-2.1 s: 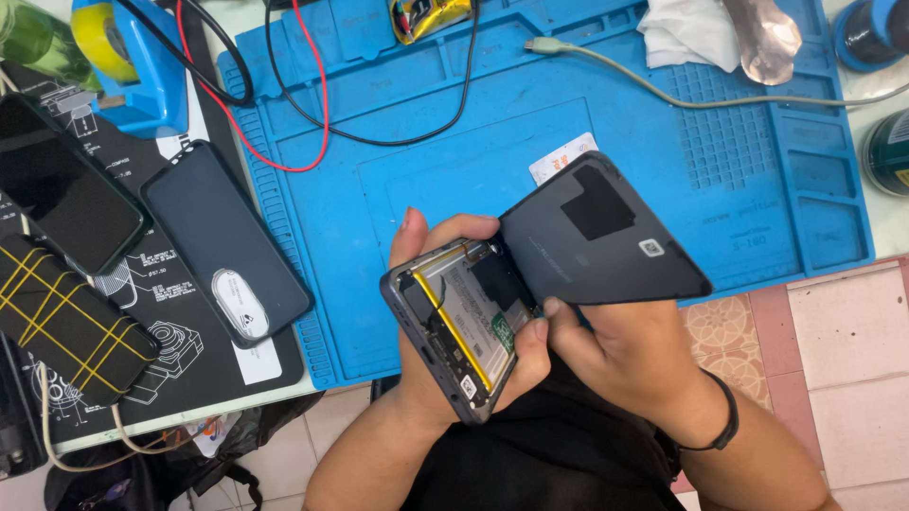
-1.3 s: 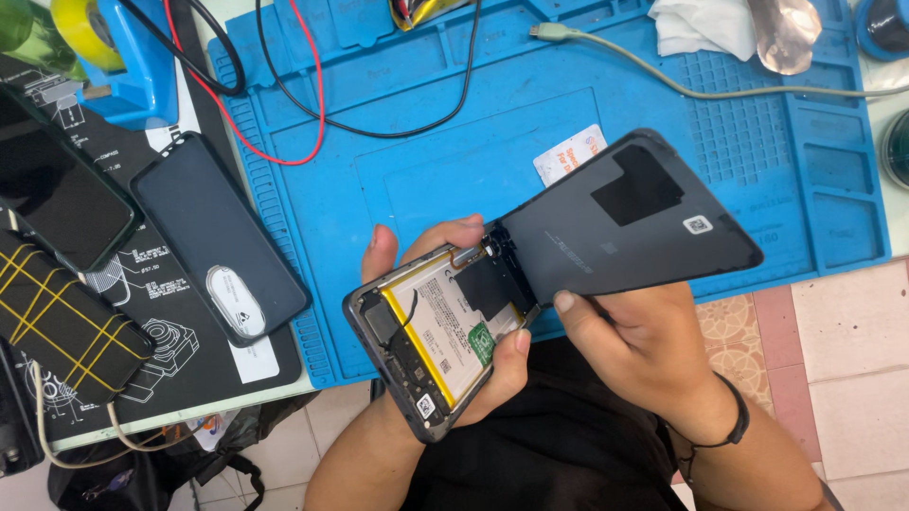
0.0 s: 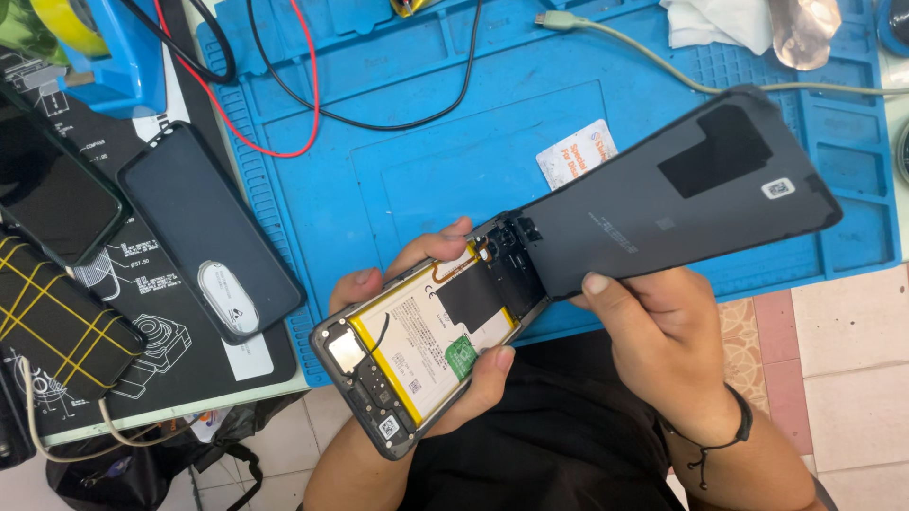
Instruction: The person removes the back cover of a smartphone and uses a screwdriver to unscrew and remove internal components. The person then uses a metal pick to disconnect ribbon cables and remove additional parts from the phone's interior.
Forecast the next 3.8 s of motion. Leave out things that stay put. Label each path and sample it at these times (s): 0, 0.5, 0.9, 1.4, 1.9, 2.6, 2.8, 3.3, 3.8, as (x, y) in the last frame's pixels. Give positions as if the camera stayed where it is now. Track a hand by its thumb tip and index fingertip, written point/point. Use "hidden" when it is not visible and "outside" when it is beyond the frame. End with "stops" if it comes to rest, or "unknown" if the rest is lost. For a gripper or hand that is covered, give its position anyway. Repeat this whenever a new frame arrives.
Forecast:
opened smartphone with exposed battery: (430, 334) (423, 334) (395, 354) (444, 290) (493, 243) (443, 318) (418, 322) (427, 341) (450, 332)
gray phone back cover: (679, 196) (697, 176) (666, 185) (702, 188) (195, 201) (209, 229) stops
white plastic card with orange print: (578, 158) (578, 158) (578, 158) (578, 158) (578, 158) (578, 158) (584, 183) (591, 178) (605, 173)
left hand: (503, 353)/(391, 276) (494, 357)/(381, 280) (456, 402)/(332, 308) (476, 325)/(391, 207) (501, 267)/(444, 180) (495, 399)/(399, 270) (466, 405)/(384, 263) (464, 430)/(379, 284) (485, 413)/(402, 270)
right hand: (596, 276)/(572, 267) (626, 265)/(607, 237) (653, 246)/(625, 216) (755, 203)/(740, 133) (248, 212)/(228, 142) (612, 182)/(646, 112) (590, 231)/(650, 158) (600, 229)/(630, 106) (609, 213)/(635, 100)

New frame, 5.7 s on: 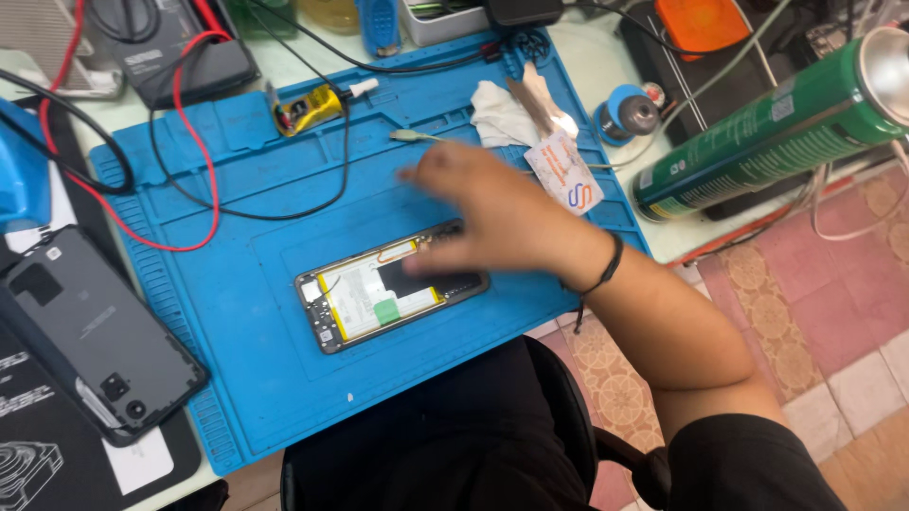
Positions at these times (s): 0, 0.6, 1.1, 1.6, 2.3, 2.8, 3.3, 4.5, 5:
opened smartphone with exposed battery: (393, 287) (393, 287) (393, 287) (393, 287) (390, 282) (387, 283) (384, 283) (422, 263) (428, 262)
blue electric screwdriver tool: (379, 26) (452, 119) (516, 201) (507, 358) (497, 364) (485, 370) (466, 408) (489, 437) (490, 443)

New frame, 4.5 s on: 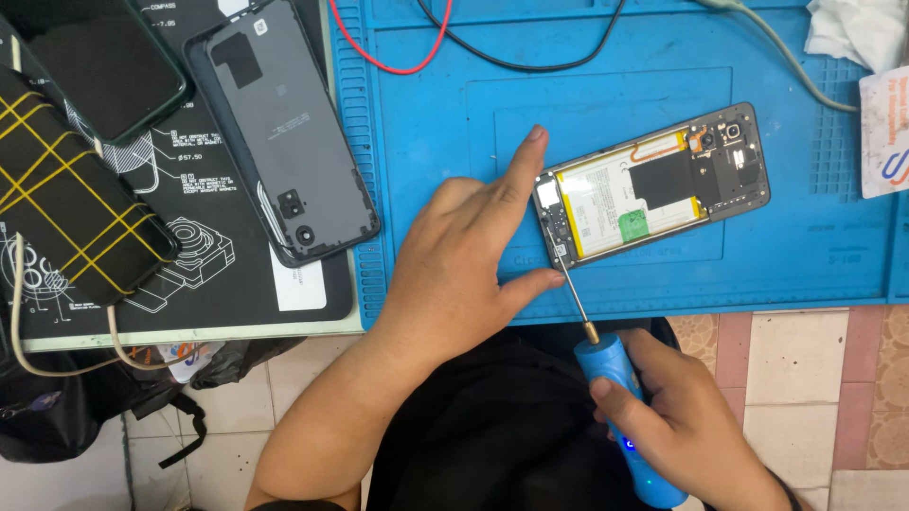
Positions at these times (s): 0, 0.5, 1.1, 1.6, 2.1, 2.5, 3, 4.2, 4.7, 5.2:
blue electric screwdriver tool: (621, 400) (622, 407) (622, 428) (610, 416) (666, 430) (732, 398) (702, 423) hidden hidden hidden
left hand: (559, 288)/(540, 132) (551, 280)/(535, 134) (542, 279)/(537, 137) (540, 278)/(530, 135) (556, 293)/(528, 136) (577, 298)/(563, 168) (577, 417)/(558, 400) (239, 372)/(235, 380) (198, 318)/(199, 314) (191, 342)/(165, 331)
right hand: (602, 389)/(594, 333) (600, 391)/(597, 346) (598, 422)/(612, 411) (590, 409)/(600, 402) (642, 429)/(639, 388) (709, 417)/(698, 358) (664, 434)/(659, 416) unknown

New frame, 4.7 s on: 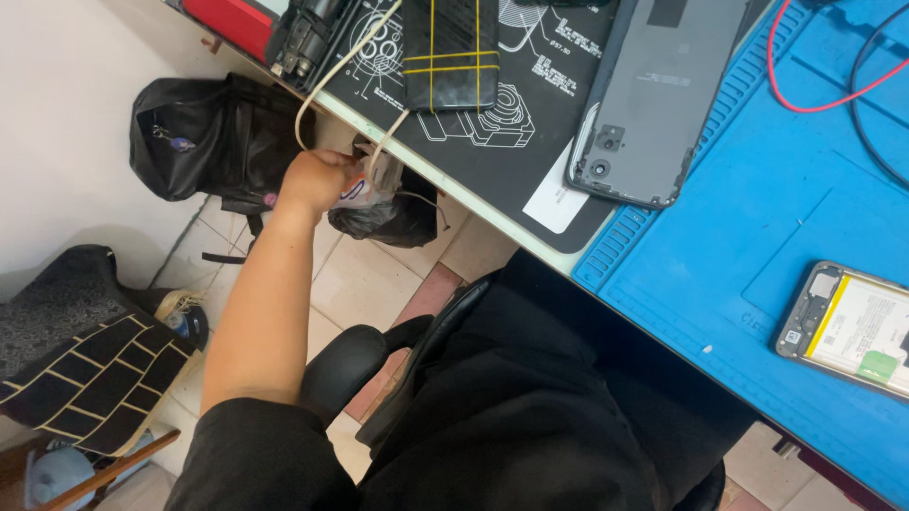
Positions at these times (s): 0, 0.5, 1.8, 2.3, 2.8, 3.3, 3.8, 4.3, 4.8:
opened smartphone with exposed battery: (861, 331) (861, 331) (816, 330) (796, 324) (797, 325) (798, 324) (800, 324) (807, 327) (816, 330)
left hand: (359, 168)/(358, 166) (345, 182)/(333, 159) (726, 320)/(898, 222) (755, 360)/(858, 237) (763, 350)/(855, 231) (763, 351)/(849, 232) (757, 341)/(850, 230) (750, 341)/(856, 242) (753, 341)/(860, 235)

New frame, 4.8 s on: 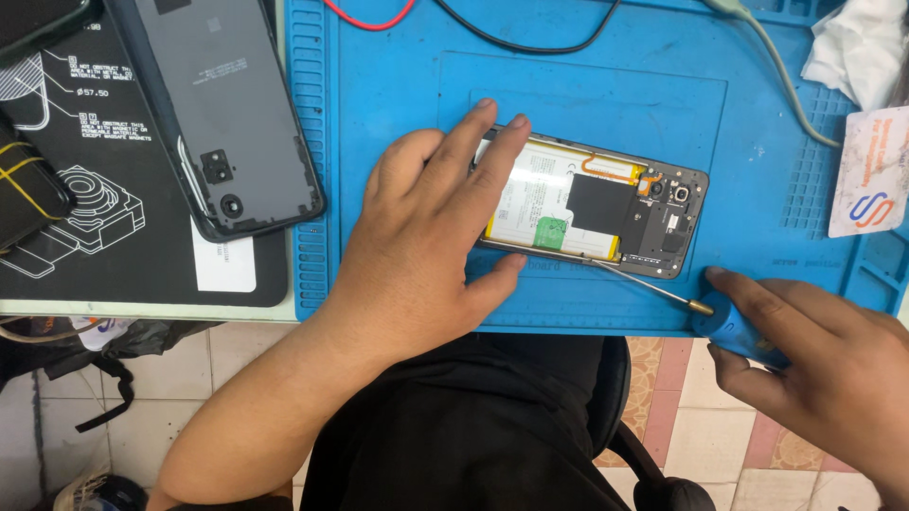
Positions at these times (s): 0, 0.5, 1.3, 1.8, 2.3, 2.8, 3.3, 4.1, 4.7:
blue electric screwdriver tool: (740, 331) (736, 331) (717, 331) (710, 328) (695, 330) (676, 327) (651, 321) (627, 316) (651, 313)
left hand: (516, 263)/(519, 127) (515, 264)/(515, 125) (518, 263)/(516, 126) (520, 265)/(518, 123) (493, 254)/(517, 116) (484, 250)/(514, 103) (459, 243)/(510, 97) (458, 241)/(503, 94) (465, 288)/(465, 162)
right hand: (721, 346)/(717, 271) (710, 348)/(715, 273) (687, 350)/(697, 276) (688, 347)/(694, 275) (671, 351)/(691, 280) (653, 354)/(677, 271) (636, 347)/(656, 265) (615, 348)/(628, 263) (628, 333)/(637, 248)

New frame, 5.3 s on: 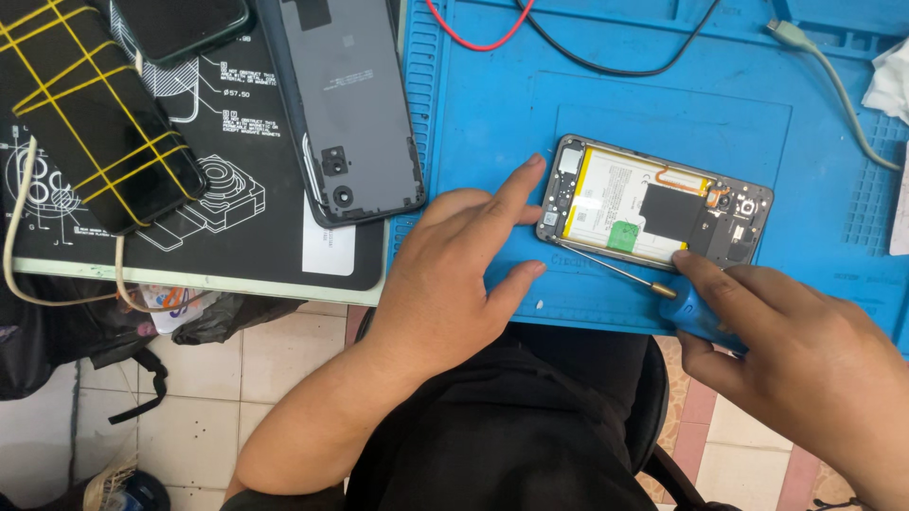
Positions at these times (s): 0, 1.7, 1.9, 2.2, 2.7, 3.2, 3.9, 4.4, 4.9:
blue electric screwdriver tool: (702, 314) hidden hidden hidden (833, 363) (800, 278) (751, 281) (753, 279) (743, 449)
left hand: (538, 271)/(538, 159) (211, 334)/(206, 345) (182, 320)/(171, 329) (184, 276)/(186, 266) (179, 262)/(152, 265) outside/(335, 458) (621, 278)/(624, 118) (623, 278)/(623, 118) (560, 404)/(569, 385)

